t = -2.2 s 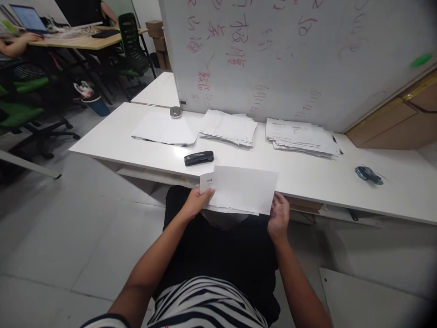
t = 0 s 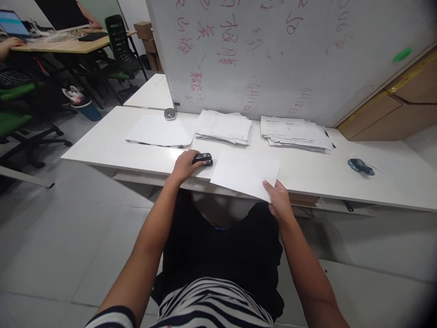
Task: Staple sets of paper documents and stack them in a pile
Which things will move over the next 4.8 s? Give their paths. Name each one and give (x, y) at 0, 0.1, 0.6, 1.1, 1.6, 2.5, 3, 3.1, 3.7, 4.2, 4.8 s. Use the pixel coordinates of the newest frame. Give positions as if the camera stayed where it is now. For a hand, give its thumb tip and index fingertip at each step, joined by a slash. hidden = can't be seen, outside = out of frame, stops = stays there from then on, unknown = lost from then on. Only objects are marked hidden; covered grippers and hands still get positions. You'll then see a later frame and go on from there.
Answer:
set of white paper sheets: (246, 174) (241, 174) (227, 175) (227, 178) (265, 176) (258, 173) (257, 175) (257, 174) (256, 174) (287, 123) (285, 128)
right hand: (263, 180)/(263, 177) (259, 179)/(258, 175) (245, 179)/(244, 175) (245, 180)/(243, 176) (282, 180)/(282, 177) (278, 177)/(278, 177) (276, 179)/(275, 179) (276, 179)/(275, 178) (274, 180)/(274, 179) (306, 118)/(323, 113) (228, 137)/(229, 132)

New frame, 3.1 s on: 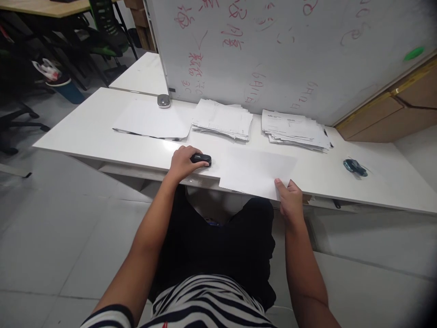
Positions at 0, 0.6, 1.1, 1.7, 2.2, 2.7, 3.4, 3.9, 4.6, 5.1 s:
black stapler: (198, 159) (198, 159) (198, 151) (204, 150) stops
set of white paper sheets: (257, 172) (255, 172) (289, 120) (286, 125) stops
right hand: (277, 179)/(276, 177) (274, 180)/(274, 178) (310, 115)/(328, 111) (228, 131)/(229, 125) (230, 130)/(228, 130) (232, 132)/(227, 133) unknown

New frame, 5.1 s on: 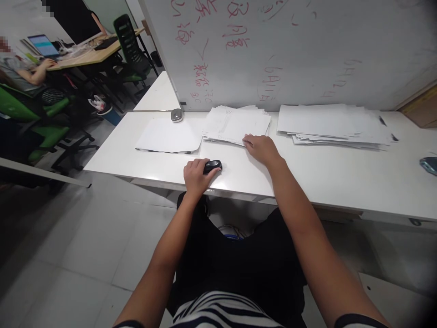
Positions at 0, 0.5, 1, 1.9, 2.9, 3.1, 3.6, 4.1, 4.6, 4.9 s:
black stapler: (210, 167) (210, 167) (203, 169) (191, 186) (191, 186) (191, 186) (191, 186) (200, 175) (204, 168) (205, 169)
set of printed paper sheets: (238, 125) (239, 125) (236, 124) (237, 209) (262, 168) (251, 170) (253, 168) (263, 162) (256, 169) (250, 172)
left hand: (218, 168)/(210, 162) (218, 169)/(209, 161) (217, 169)/(209, 162) (201, 204)/(221, 205) (232, 172)/(222, 154) (229, 173)/(222, 162) (226, 176)/(221, 162) (214, 167)/(204, 154) (210, 168)/(206, 161) (211, 170)/(207, 162)
right hand: (247, 142)/(243, 142) (247, 141)/(245, 143) (251, 138)/(244, 137) (268, 239)/(258, 237) (294, 181)/(297, 177) (273, 184)/(278, 176) (274, 180)/(283, 171) (283, 172)/(281, 169) (281, 179)/(280, 171) (275, 181)/(272, 175)

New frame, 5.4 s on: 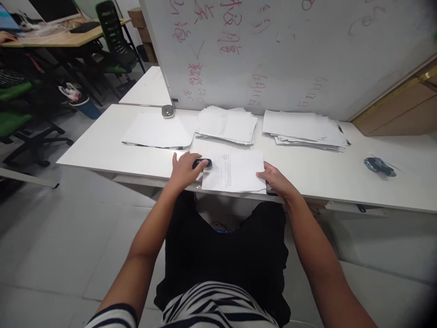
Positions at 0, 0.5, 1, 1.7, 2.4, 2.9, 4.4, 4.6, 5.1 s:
set of printed paper sheets: (234, 170) (235, 170) (233, 172) (248, 159) (299, 125) (302, 123) stops
set of white paper sheets: hidden hidden hidden hidden hidden (224, 124) (230, 121) (229, 122) (247, 103)
left hand: (206, 161)/(203, 157) (215, 143)/(210, 152) (187, 126)/(191, 142) (201, 164)/(194, 158) (198, 161)/(191, 156) stops
right hand: (255, 173)/(251, 163) (254, 169)/(252, 162) (254, 170)/(252, 164) (272, 165)/(272, 162) (321, 130)/(324, 134) (252, 120)/(255, 112) (235, 138)/(231, 138) (237, 136)/(234, 140) (267, 130)/(263, 131)

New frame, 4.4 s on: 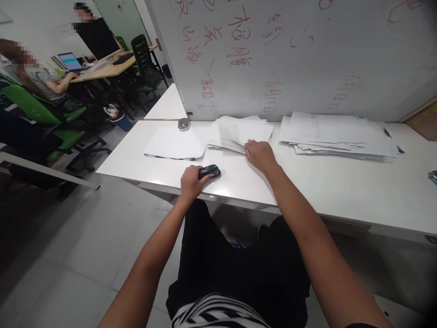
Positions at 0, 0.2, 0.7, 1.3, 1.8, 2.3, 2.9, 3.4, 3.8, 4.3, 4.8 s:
black stapler: (208, 171) (208, 172) (204, 171) (197, 181) (197, 181) (197, 181) (197, 181) (197, 181) (197, 181) (199, 177) (205, 177)
set of white paper sheets: (242, 132) (242, 133) (257, 116) (248, 174) (260, 169) (245, 189) (258, 182) (261, 200) (255, 200) (276, 223) (253, 202)
left hand: (211, 174)/(203, 169) (211, 174)/(203, 170) (209, 171)/(202, 168) (233, 187)/(232, 174) (239, 174)/(238, 168) (236, 178)/(236, 172) (240, 190)/(240, 183) (250, 206)/(236, 191) (252, 212)/(233, 193) (208, 179)/(199, 165) (210, 180)/(206, 173)
right hand: (248, 149)/(244, 148) (250, 147)/(247, 150) (280, 143)/(276, 143) (277, 192)/(273, 191) (277, 181)/(283, 170) (271, 188)/(268, 182) (262, 215)/(263, 197) (275, 213)/(278, 194) (265, 211)/(269, 195) (293, 228)/(293, 222) (270, 207)/(272, 203)

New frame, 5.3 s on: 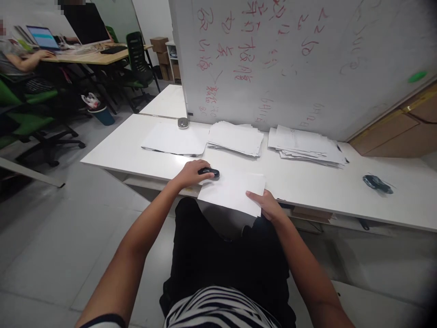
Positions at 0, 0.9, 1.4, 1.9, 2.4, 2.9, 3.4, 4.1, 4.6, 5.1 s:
set of white paper sheets: (234, 191) (234, 189) (243, 188) (276, 183) (302, 138) (298, 143) (304, 140) stops
left hand: (213, 174)/(212, 170) (224, 152)/(218, 163) (210, 173)/(207, 169) (211, 168)/(204, 166) (215, 171)/(204, 167) stops
right hand: (246, 191)/(246, 189) (251, 186)/(250, 184) (265, 183)/(262, 182) (303, 184)/(301, 183) (329, 133)/(350, 123) (268, 147)/(273, 146) (278, 147)/(281, 141) (242, 153)/(242, 143) (243, 154)/(243, 148) (250, 152)/(249, 144)

